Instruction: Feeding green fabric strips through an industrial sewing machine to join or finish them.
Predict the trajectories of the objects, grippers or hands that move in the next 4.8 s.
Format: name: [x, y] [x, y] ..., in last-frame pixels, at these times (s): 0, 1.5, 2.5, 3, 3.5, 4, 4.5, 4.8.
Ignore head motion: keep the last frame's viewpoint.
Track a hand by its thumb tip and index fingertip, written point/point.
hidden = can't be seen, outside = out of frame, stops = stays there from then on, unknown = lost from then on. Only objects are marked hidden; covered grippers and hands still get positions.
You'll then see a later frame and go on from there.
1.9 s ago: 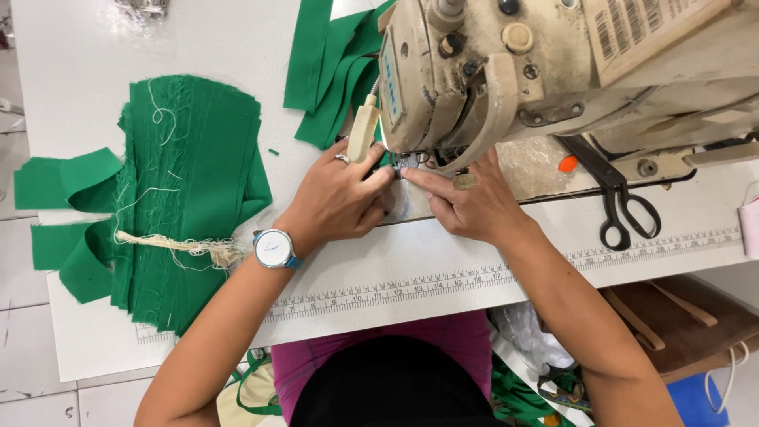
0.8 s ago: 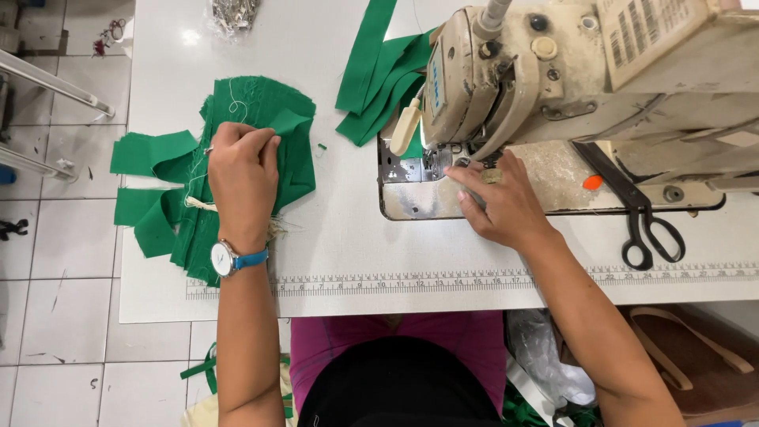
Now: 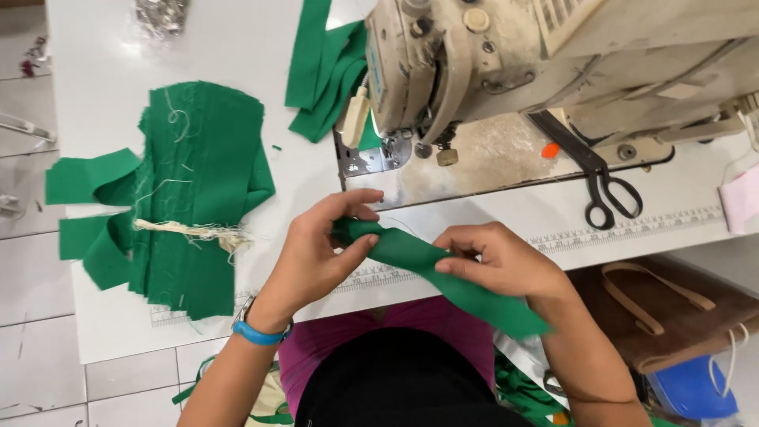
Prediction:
green fabric strip: [429, 261] [405, 243] [392, 232] [389, 231] [387, 227] [387, 224] [388, 222] [386, 217]
left hand: [373, 238]/[373, 195] [381, 228]/[383, 206] [395, 204]/[399, 182] [390, 197]/[394, 173] [386, 191]/[392, 169] [391, 184]/[402, 169] [389, 203]/[397, 193] [393, 212]/[401, 201]
right hand: [436, 263]/[433, 265] [439, 256]/[417, 244] [422, 167]/[389, 158] [422, 160]/[423, 167] [425, 156]/[402, 149] [428, 155]/[402, 147] [426, 170]/[391, 153] [414, 186]/[384, 178]

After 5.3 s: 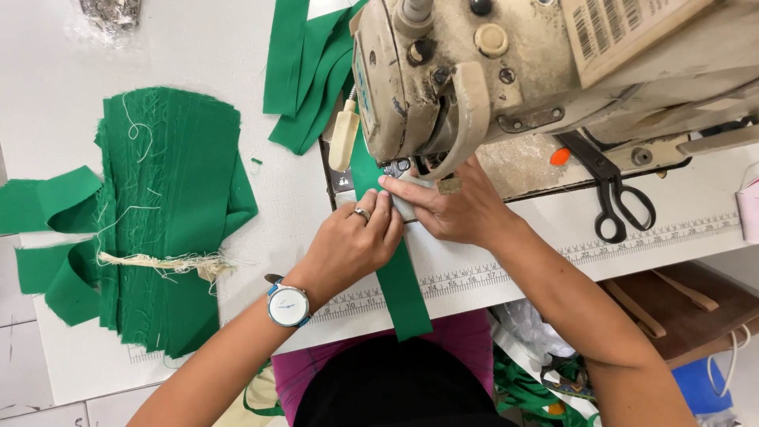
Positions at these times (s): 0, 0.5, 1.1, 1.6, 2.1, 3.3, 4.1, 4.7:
green fabric strip: [389, 247] [390, 240] [379, 218] [374, 198] [370, 175] [367, 169] [368, 165] [367, 147]
left hand: [394, 219]/[397, 205] [395, 208]/[398, 197] [393, 236]/[401, 225] [397, 225]/[401, 213] [393, 205]/[397, 196] [385, 205]/[394, 195] [378, 211]/[388, 200] [371, 200]/[382, 172]
right hand: [416, 197]/[377, 184] [426, 191]/[388, 174] [415, 210]/[381, 202] [416, 200]/[380, 186] [428, 189]/[390, 172] [422, 193]/[377, 179] [416, 205]/[383, 197] [418, 188]/[376, 170]

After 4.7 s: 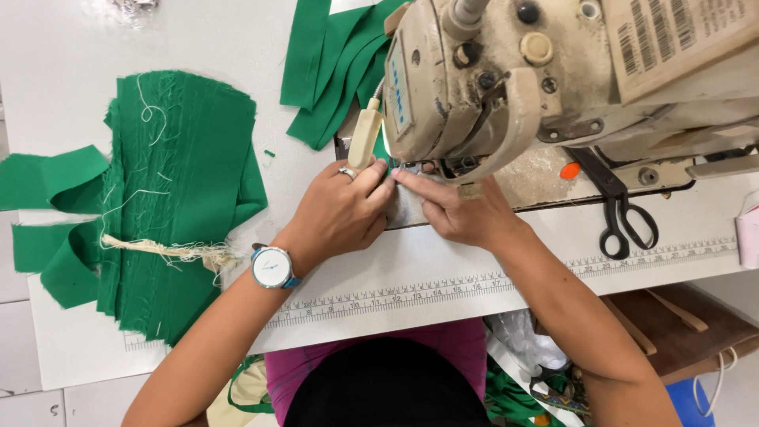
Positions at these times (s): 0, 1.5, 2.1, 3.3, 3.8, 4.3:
green fabric strip: [211, 190] [377, 317] [406, 276] [420, 290] [407, 286] [382, 277]
left hand: [381, 205]/[394, 178] [349, 314]/[351, 269] [370, 256]/[379, 248] [383, 269]/[397, 264] [375, 247]/[377, 243] [376, 216]/[373, 218]
right hand: [430, 196]/[390, 175] [404, 340]/[402, 326] [422, 273]/[416, 259] [438, 292]/[436, 275] [431, 295]/[426, 276] [403, 300]/[390, 301]

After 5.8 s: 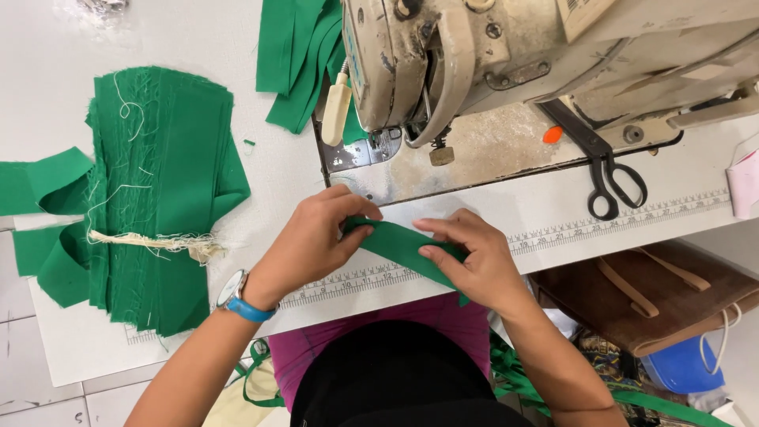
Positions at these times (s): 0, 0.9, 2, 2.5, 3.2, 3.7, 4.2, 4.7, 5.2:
green fabric strip: [403, 247] [402, 239] [378, 230] [378, 224] [376, 224] [378, 217] [380, 213] [379, 211] [373, 186]
left hand: [369, 229]/[378, 218] [366, 219]/[370, 213] [368, 193]/[383, 165] [361, 193]/[377, 158] [374, 182]/[387, 164] [384, 204]/[391, 191] [384, 206]/[392, 196] [381, 205]/[392, 190] [373, 186]/[384, 171]
right hand: [426, 245]/[419, 223] [427, 237]/[406, 229] [382, 233]/[383, 214] [381, 230]/[380, 211] [382, 219]/[385, 201] [405, 268]/[399, 247] [397, 284]/[396, 264] [389, 267]/[392, 247] [378, 236]/[381, 220]

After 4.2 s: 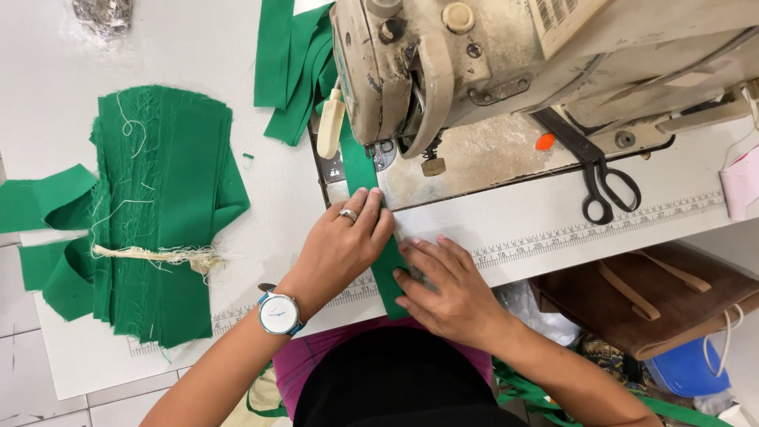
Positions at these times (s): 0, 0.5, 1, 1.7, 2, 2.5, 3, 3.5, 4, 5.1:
green fabric strip: [376, 228] [375, 226] [369, 201] [367, 200] [363, 193] [358, 177] [356, 163] [356, 151] [354, 158] [355, 151]
left hand: [380, 221]/[388, 210] [378, 219]/[387, 204] [369, 200]/[379, 186] [374, 209]/[386, 199] [377, 221]/[383, 212] [374, 222]/[383, 207] [371, 207]/[380, 195] [366, 190]/[379, 182] [376, 207]/[387, 194] [368, 203]/[377, 185]
right hand: [394, 297]/[393, 277] [385, 281]/[389, 261] [375, 250]/[378, 234] [393, 292]/[384, 267] [393, 298]/[386, 274] [389, 286]/[386, 266] [378, 264]/[379, 248] [379, 238]/[384, 224] [384, 248]/[387, 233] [383, 221]/[369, 207]

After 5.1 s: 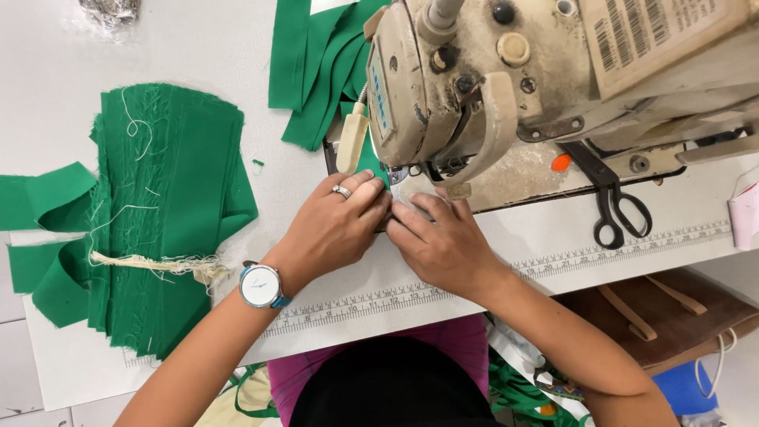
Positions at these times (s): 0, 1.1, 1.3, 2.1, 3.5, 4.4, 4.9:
green fabric strip: [196, 196] [196, 196] [185, 196] [384, 390] [411, 282] [388, 286] [376, 268]
left hand: [381, 213]/[391, 195] [232, 141]/[219, 129] [192, 142]/[182, 139] [350, 325]/[366, 283] [364, 259]/[373, 242] [398, 241]/[401, 215] [385, 205]/[385, 183]
right hand: [396, 233]/[383, 218] [406, 210]/[393, 183] [405, 213]/[393, 187] [405, 349]/[393, 324] [437, 286]/[429, 281] [397, 310]/[408, 289] [431, 216]/[410, 203]

